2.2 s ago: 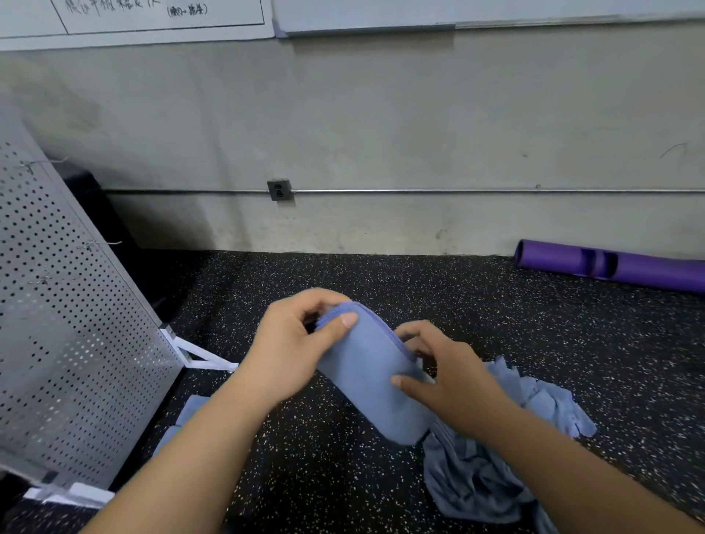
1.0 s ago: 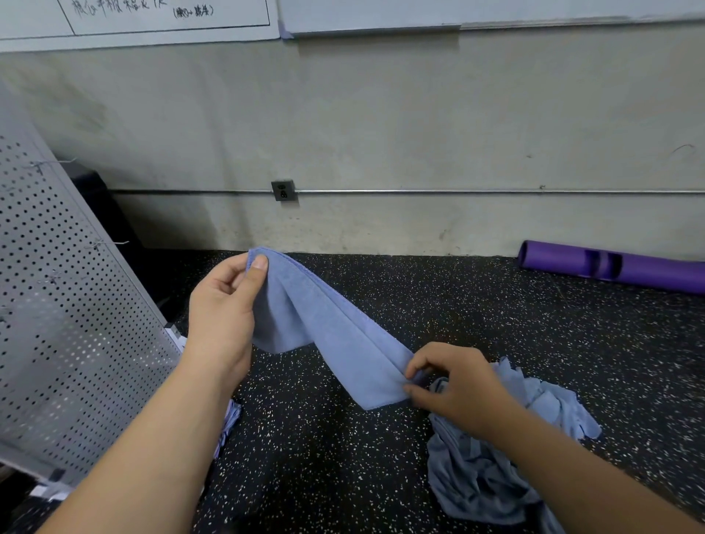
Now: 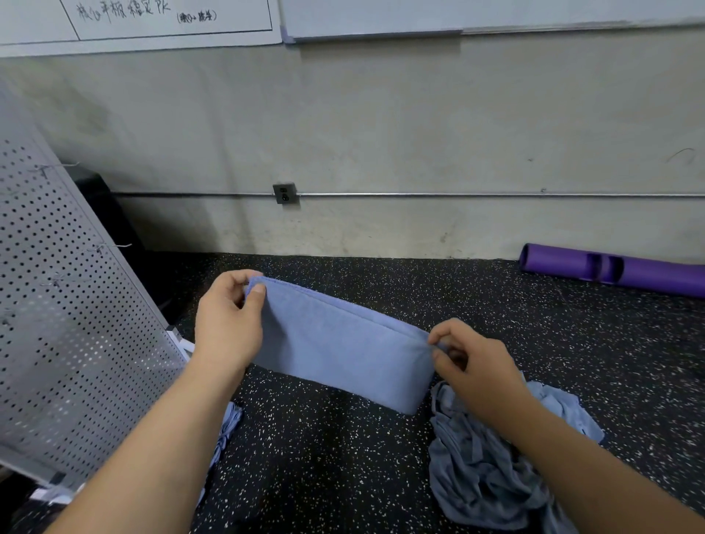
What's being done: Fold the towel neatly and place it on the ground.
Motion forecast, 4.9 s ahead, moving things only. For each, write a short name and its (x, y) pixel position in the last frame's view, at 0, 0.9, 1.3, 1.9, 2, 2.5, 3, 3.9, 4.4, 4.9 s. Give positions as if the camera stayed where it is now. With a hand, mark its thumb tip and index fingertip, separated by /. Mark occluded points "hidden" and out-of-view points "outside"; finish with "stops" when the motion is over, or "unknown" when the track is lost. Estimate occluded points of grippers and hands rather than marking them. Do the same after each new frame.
blue towel: (342, 346) (383, 346) (396, 358) (400, 414) (400, 414) (395, 390) (395, 393) (398, 344) (421, 341) (414, 338)
left hand: (257, 283)/(261, 280) (300, 276)/(302, 304) (356, 308)/(357, 295) (400, 354)/(402, 352) (400, 352)/(400, 350) (391, 346)/(387, 345) (398, 351)/(399, 344) (317, 286)/(313, 320) (346, 316)/(339, 303) (321, 295)/(322, 290)
right hand: (435, 354)/(431, 349) (471, 314)/(464, 314) (456, 323)/(448, 325) (423, 350)/(422, 345) (424, 348)/(429, 346) (432, 348)/(418, 333) (420, 355)/(413, 335) (482, 307)/(480, 298) (524, 291)/(517, 287) (519, 295)/(511, 281)

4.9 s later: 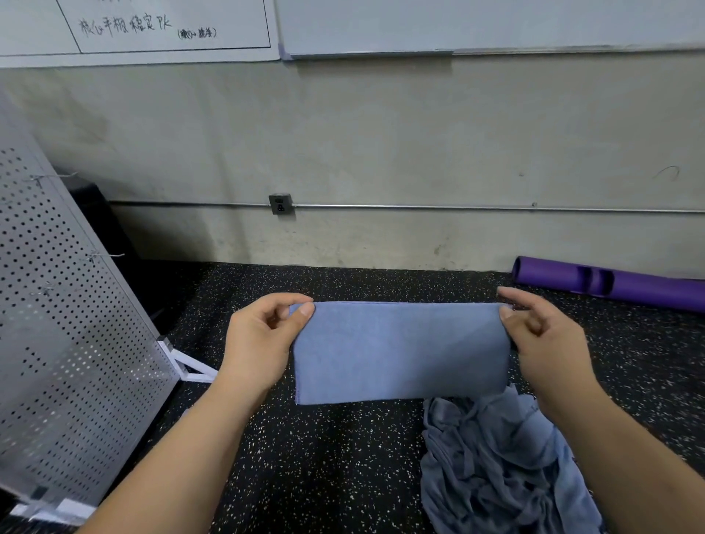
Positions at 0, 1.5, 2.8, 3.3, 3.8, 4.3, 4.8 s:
blue towel: (402, 351) (394, 367) (394, 343) (405, 376) (399, 365) (398, 354) (398, 345)
left hand: (310, 308)/(312, 302) (291, 306)/(295, 310) (290, 316)/(299, 296) (320, 346)/(307, 330) (312, 352)/(310, 307) (313, 353)/(315, 319) (306, 333)/(312, 323)
right hand: (505, 309)/(497, 295) (493, 316)/(484, 317) (479, 346)/(474, 324) (485, 331)/(465, 324) (483, 363)/(474, 327) (486, 362)/(475, 327) (489, 334)/(480, 339)

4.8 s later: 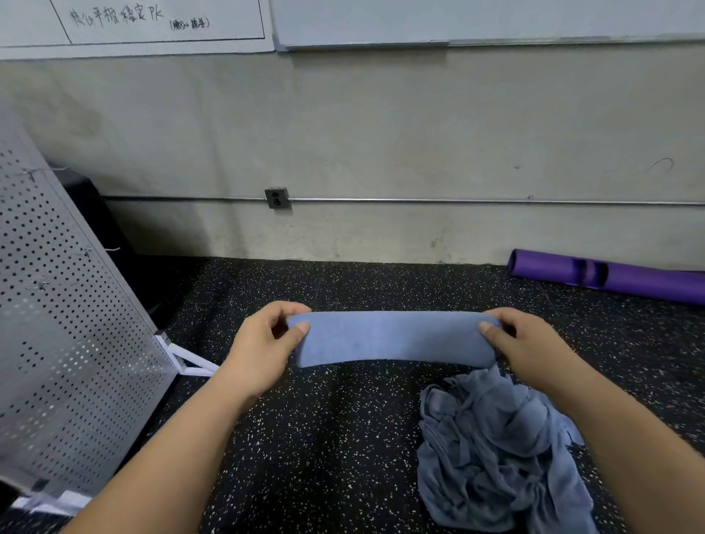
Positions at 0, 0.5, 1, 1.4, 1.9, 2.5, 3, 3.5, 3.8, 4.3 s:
blue towel: (393, 336) (391, 336) (394, 340) (393, 354) (422, 395) (396, 377) (405, 381) (396, 376) (393, 383) (402, 389)
left hand: (302, 324)/(308, 314) (296, 311)/(302, 312) (315, 336)/(312, 309) (318, 379)/(312, 367) (406, 347)/(408, 324) (391, 337)/(384, 315) (389, 343)/(381, 308) (384, 338)/(379, 306) (370, 330)/(373, 299) (394, 355)/(392, 333)
right hand: (483, 324)/(474, 328) (482, 315)/(470, 320) (469, 333)/(467, 312) (451, 327)/(452, 312) (411, 355)/(415, 330) (408, 333)/(424, 323) (406, 337)/(420, 329) (410, 331)/(415, 322) (404, 335)/(418, 317) (422, 319)/(413, 314)

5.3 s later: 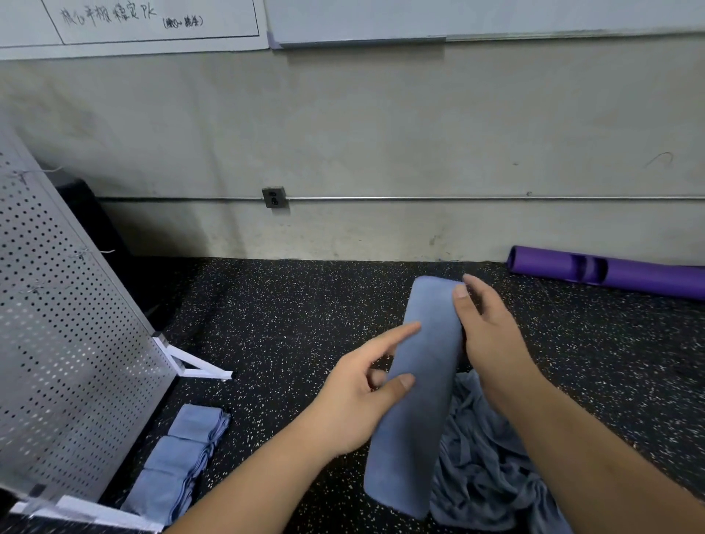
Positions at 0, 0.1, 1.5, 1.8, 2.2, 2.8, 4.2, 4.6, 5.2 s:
blue towel: (418, 396) (414, 395) (392, 373) (396, 367) (406, 357) (383, 349) (230, 416) (222, 397) (215, 391)
left hand: (407, 375)/(411, 322) (401, 365)/(403, 317) (382, 360)/(377, 319) (393, 362)/(378, 312) (392, 363)/(374, 295) (380, 373)/(370, 312) (218, 420)/(201, 398) (206, 405)/(192, 391) (208, 426)/(196, 408)
right hand: (461, 285)/(462, 271) (447, 290)/(454, 264) (404, 361)/(399, 329) (410, 338)/(403, 321) (422, 319)/(410, 317) (391, 351)/(387, 310) (230, 417)/(222, 397) (230, 393)/(217, 381) (225, 384)/(208, 379)

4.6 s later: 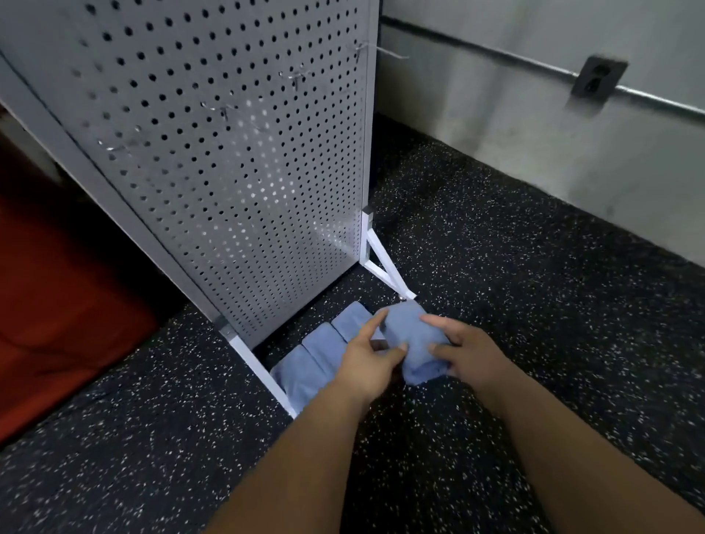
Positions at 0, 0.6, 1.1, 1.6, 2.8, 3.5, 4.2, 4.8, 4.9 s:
blue towel: (416, 341) (391, 309) stops
left hand: (403, 348)/(390, 315) (378, 353)/(371, 321) (380, 371)/(376, 335) (396, 367)/(390, 327) outside outside outside unknown
right hand: (433, 350)/(422, 321) (410, 312)/(393, 294) (394, 319)/(386, 300) (413, 330)/(410, 304) outside outside outside unknown

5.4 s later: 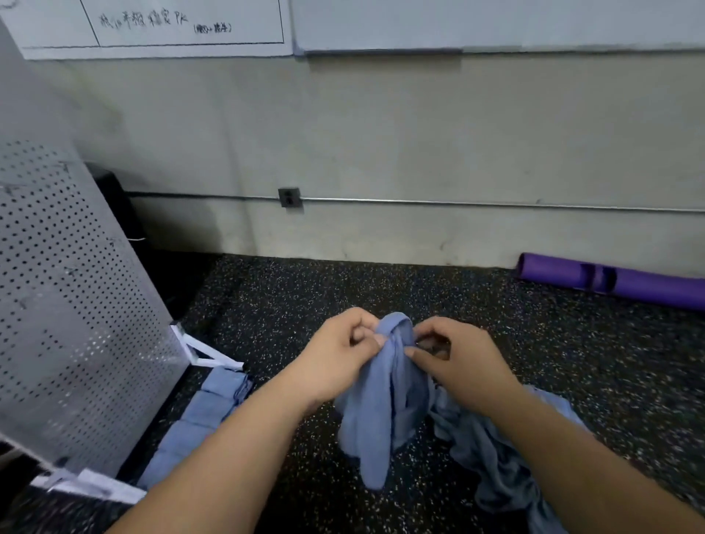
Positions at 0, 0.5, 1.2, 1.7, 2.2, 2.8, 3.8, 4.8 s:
blue towel: (382, 396) (388, 343) (401, 356) (407, 355) (402, 360) (386, 360) (397, 364) (400, 365)
left hand: (380, 335)/(383, 337) (380, 301)/(377, 297) (330, 309)/(331, 311) (318, 321)/(319, 324) (360, 310)/(370, 315) (383, 312)/(389, 295) (403, 318)/(396, 310) (393, 309)/(389, 308)
right hand: (410, 354)/(410, 345) (426, 308)/(424, 309) (464, 323)/(461, 325) (489, 305)/(489, 313) (431, 314)/(427, 306) (395, 340)/(400, 335) (403, 330)/(405, 296) (412, 324)/(411, 302)

